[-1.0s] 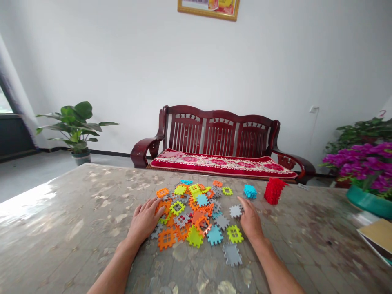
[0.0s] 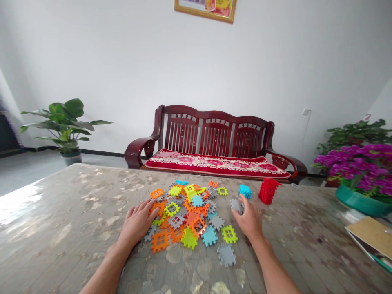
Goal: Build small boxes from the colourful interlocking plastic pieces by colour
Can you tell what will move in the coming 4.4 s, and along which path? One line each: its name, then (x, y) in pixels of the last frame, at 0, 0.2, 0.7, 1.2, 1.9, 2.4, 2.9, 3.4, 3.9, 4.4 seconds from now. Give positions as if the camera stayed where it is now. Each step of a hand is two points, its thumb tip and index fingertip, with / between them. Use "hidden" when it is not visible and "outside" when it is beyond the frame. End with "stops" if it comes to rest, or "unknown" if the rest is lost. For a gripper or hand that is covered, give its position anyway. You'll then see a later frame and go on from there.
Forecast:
solid grey plastic tile: (217, 221) (217, 221) (217, 221) (217, 221) (217, 221) (217, 221) (217, 221) (220, 216) (225, 216) (227, 214)
right hand: (236, 210)/(240, 195) (244, 206)/(250, 194) (241, 206)/(248, 195) (244, 205)/(250, 196) (239, 208)/(246, 201) (239, 207)/(240, 198) (220, 230)/(217, 208) (225, 224)/(218, 207) (231, 224)/(218, 208) (229, 220)/(221, 213)

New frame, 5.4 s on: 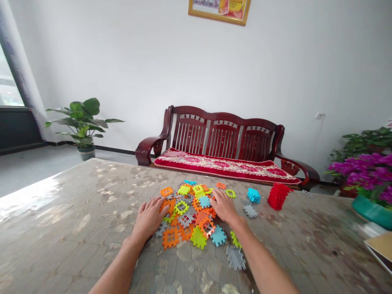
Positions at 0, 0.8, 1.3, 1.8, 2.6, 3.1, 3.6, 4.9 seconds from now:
solid grey plastic tile: hidden (212, 193) (218, 194) (255, 208) (252, 210) stops
right hand: (211, 200)/(211, 191) (212, 200)/(211, 189) (224, 195)/(221, 187) (260, 208)/(260, 202) (252, 212)/(257, 205) (248, 212)/(255, 202) (249, 212)/(256, 205) (226, 222)/(224, 204)

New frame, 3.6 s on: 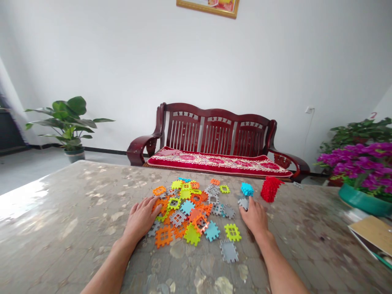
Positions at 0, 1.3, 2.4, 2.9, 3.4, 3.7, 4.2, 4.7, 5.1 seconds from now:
grey plastic window tile: (217, 209) (219, 210) (248, 202) (246, 204) stops
right hand: (243, 206)/(249, 198) (220, 217)/(218, 199) (251, 205)/(260, 196) (246, 209)/(255, 197) (245, 208)/(254, 197) (246, 205)/(251, 195) (216, 200)/(212, 193) (219, 195)/(216, 196) (212, 195)/(211, 191)

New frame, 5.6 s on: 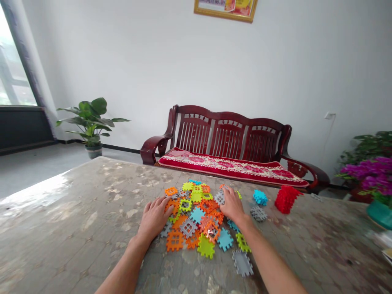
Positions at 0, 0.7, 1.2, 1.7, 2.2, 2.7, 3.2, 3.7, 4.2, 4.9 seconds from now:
grey plastic window tile: (220, 198) (220, 195) (217, 194) (215, 200) (213, 206) (223, 212) (220, 213) (219, 211) (220, 213) (250, 205)
left hand: (171, 207)/(171, 198) (171, 207)/(172, 198) (171, 206)/(171, 197) (188, 211)/(190, 200) (184, 209)/(190, 206) (165, 199)/(170, 193) (160, 200)/(164, 194) stops

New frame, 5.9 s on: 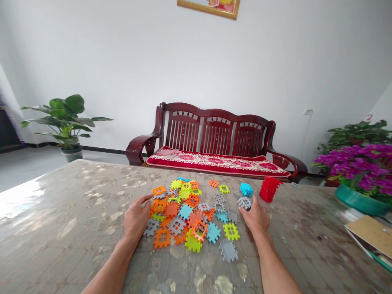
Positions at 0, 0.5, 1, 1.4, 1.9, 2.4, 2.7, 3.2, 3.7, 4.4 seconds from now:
grey plastic window tile: (204, 207) (204, 207) (204, 207) (204, 207) (204, 207) (205, 206) (211, 201) (247, 199) (245, 201) (245, 202)
right hand: (243, 206)/(254, 196) (245, 207)/(256, 198) (245, 207)/(256, 198) (225, 205)/(223, 197) (203, 211)/(207, 199) (204, 208)/(208, 198) (211, 206)/(214, 195) (248, 200)/(253, 194) (251, 200)/(254, 193) (204, 227)/(202, 210)

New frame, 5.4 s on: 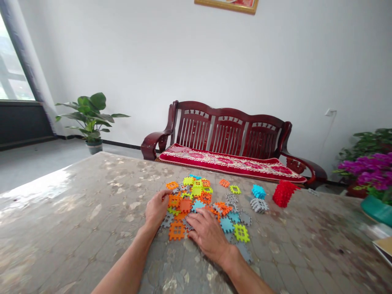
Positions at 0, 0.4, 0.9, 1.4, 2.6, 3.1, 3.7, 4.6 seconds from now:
grey plastic window tile: (188, 223) (190, 224) (193, 223) (224, 206) (260, 201) (259, 203) stops
left hand: (166, 196)/(171, 193) (166, 197)/(171, 193) (166, 196)/(171, 193) (166, 197)/(171, 193) (166, 196)/(171, 193) (166, 196)/(171, 193) (167, 196)/(171, 192) (161, 222)/(160, 220)
right hand: (188, 234)/(184, 221) (195, 227)/(189, 228) (194, 227)/(190, 218) (229, 202)/(225, 197) (263, 204)/(272, 195) (261, 208)/(272, 199) (261, 207)/(271, 199) (225, 214)/(220, 208)

